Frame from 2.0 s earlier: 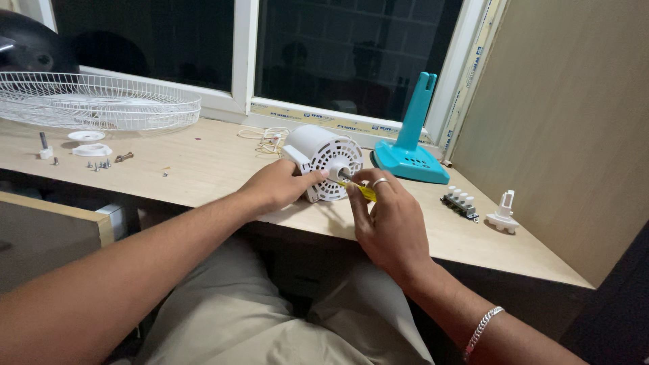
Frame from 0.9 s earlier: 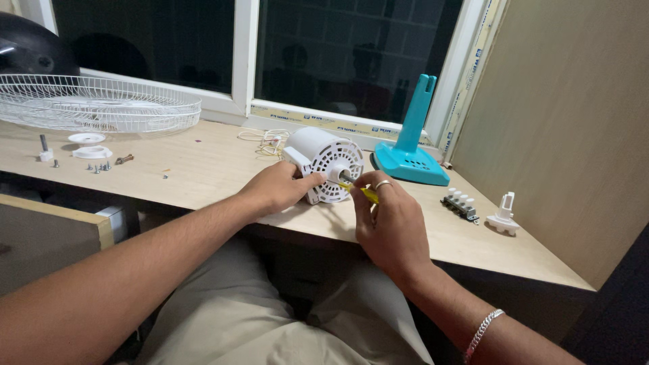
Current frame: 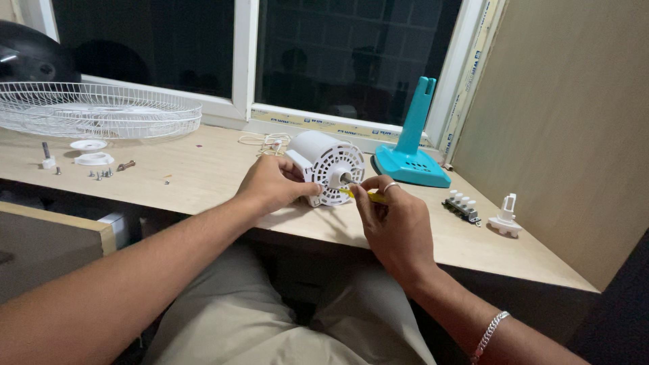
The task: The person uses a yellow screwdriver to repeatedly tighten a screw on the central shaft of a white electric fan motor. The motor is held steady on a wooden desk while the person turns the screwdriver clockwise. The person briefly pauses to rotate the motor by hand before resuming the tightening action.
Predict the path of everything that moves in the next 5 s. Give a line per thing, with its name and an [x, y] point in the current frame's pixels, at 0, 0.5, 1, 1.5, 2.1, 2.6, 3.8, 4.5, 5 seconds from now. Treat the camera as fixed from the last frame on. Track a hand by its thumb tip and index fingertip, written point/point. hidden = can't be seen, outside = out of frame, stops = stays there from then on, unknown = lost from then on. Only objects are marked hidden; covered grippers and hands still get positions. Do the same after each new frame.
yellow screwdriver: [365, 195] [362, 189] [361, 199] [367, 185] [363, 185] stops
left hand: [318, 192]/[305, 184] [322, 189]/[326, 166] [322, 189]/[324, 179] [311, 179]/[313, 178] [313, 183]/[303, 187] [319, 190]/[315, 189] stops
right hand: [352, 191]/[361, 191] [359, 194]/[364, 182] [352, 197]/[359, 192] [377, 176]/[376, 181] [357, 188]/[365, 181] [364, 186]/[370, 180] [367, 189]/[366, 177] [371, 189]/[368, 162] [370, 188]/[374, 158]

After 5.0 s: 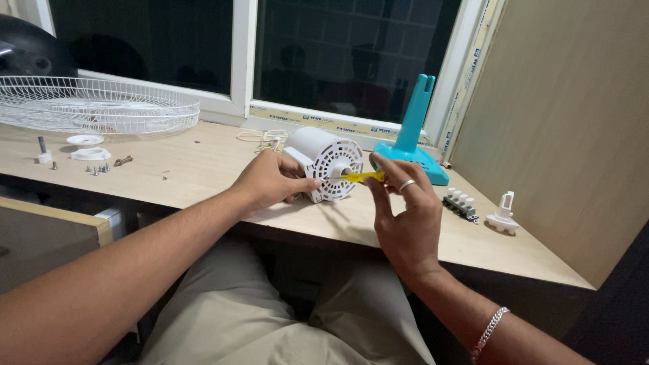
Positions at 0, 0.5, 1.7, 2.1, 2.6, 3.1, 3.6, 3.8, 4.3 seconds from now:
yellow screwdriver: [361, 176] [361, 175] [361, 177] [360, 178] [362, 179] [361, 181] [355, 178] [353, 178] [345, 180]
left hand: [316, 186]/[309, 185] [316, 186]/[308, 186] [316, 185]/[309, 185] [315, 185]/[310, 185] [314, 185]/[309, 185] [312, 188]/[296, 183] [324, 195]/[327, 175] [321, 188]/[323, 174] [310, 186]/[313, 169]
right hand: [369, 183]/[373, 154] [367, 181]/[372, 159] [363, 187]/[365, 159] [366, 186]/[365, 161] [368, 184]/[371, 153] [363, 189]/[366, 159] [358, 186]/[360, 161] [354, 188]/[357, 164] [348, 192]/[350, 172]

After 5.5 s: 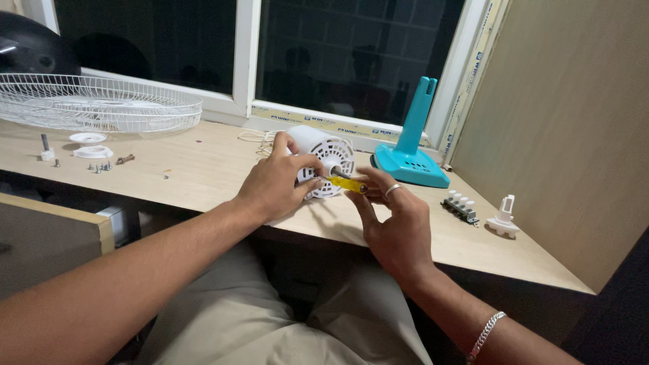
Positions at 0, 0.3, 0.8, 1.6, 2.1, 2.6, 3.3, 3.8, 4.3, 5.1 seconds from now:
yellow screwdriver: [346, 184] [350, 184] [349, 183] [375, 171] [385, 176] [388, 175] [388, 174] [388, 175] [389, 175] [384, 186]
right hand: [349, 195]/[357, 169] [353, 194]/[356, 175] [358, 193]/[355, 178] [393, 173]/[388, 170] [398, 180]/[399, 180] [402, 179]/[397, 177] [407, 175]/[402, 176] [406, 175]/[402, 178] [406, 175]/[402, 177] [386, 190]/[392, 189]

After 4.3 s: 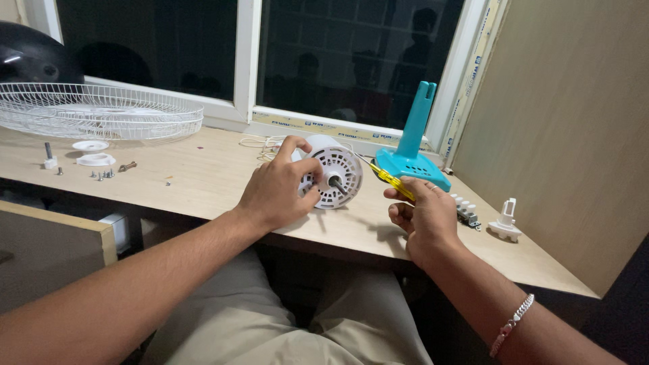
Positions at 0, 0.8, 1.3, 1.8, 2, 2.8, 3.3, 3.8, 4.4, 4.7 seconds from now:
yellow screwdriver: [389, 179] [384, 191] [410, 211] [423, 214] stops
right hand: [407, 179]/[403, 182] [387, 195]/[393, 194] [401, 216]/[407, 211] [345, 218]/[348, 205] [344, 212]/[345, 200] [347, 217]/[346, 209] stops

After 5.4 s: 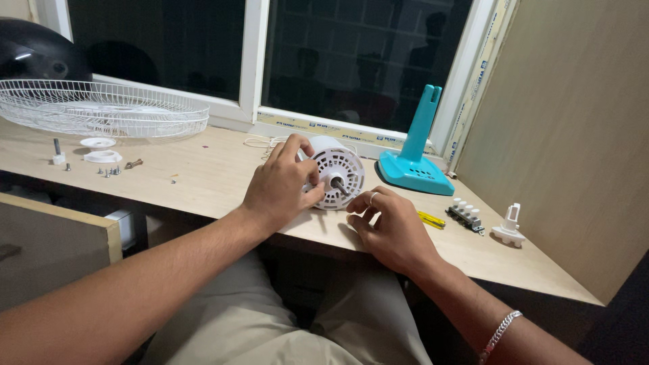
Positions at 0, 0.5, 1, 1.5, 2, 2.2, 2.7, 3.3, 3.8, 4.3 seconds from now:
right hand: [350, 220]/[349, 212] [350, 220]/[351, 212] [349, 220]/[351, 213] [350, 220]/[351, 212] [349, 220]/[350, 211] [349, 220]/[349, 212] [349, 221]/[350, 212] [353, 208]/[355, 200] [329, 180]/[327, 170] [338, 188]/[325, 178]

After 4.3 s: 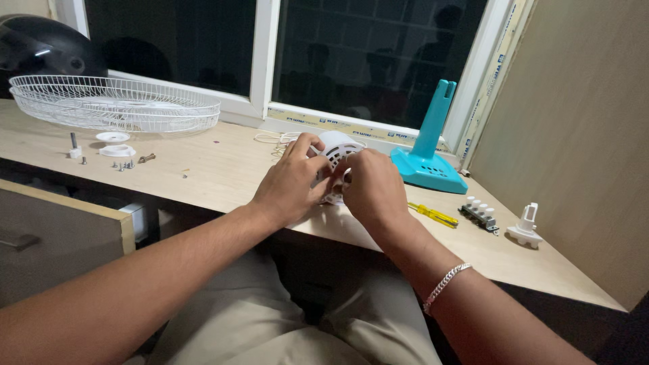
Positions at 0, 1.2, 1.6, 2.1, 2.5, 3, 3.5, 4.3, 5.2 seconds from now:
small metal screw: hidden hidden hidden hidden [342, 161] [331, 155] [330, 159] [305, 152] hidden
left hand: [332, 185]/[323, 177] [320, 186]/[325, 177] [321, 184]/[314, 167] [327, 169]/[332, 161] [340, 164]/[336, 165] [331, 158]/[325, 160] [329, 164]/[324, 163] [308, 161]/[304, 161] [163, 152]/[161, 150]
right hand: [347, 183]/[334, 173] [331, 194]/[343, 176] [349, 166]/[356, 159] [350, 166]/[356, 161] [342, 173]/[344, 163] [341, 172]/[346, 165] [339, 182]/[342, 169] [345, 174]/[344, 166] [239, 188]/[244, 171]

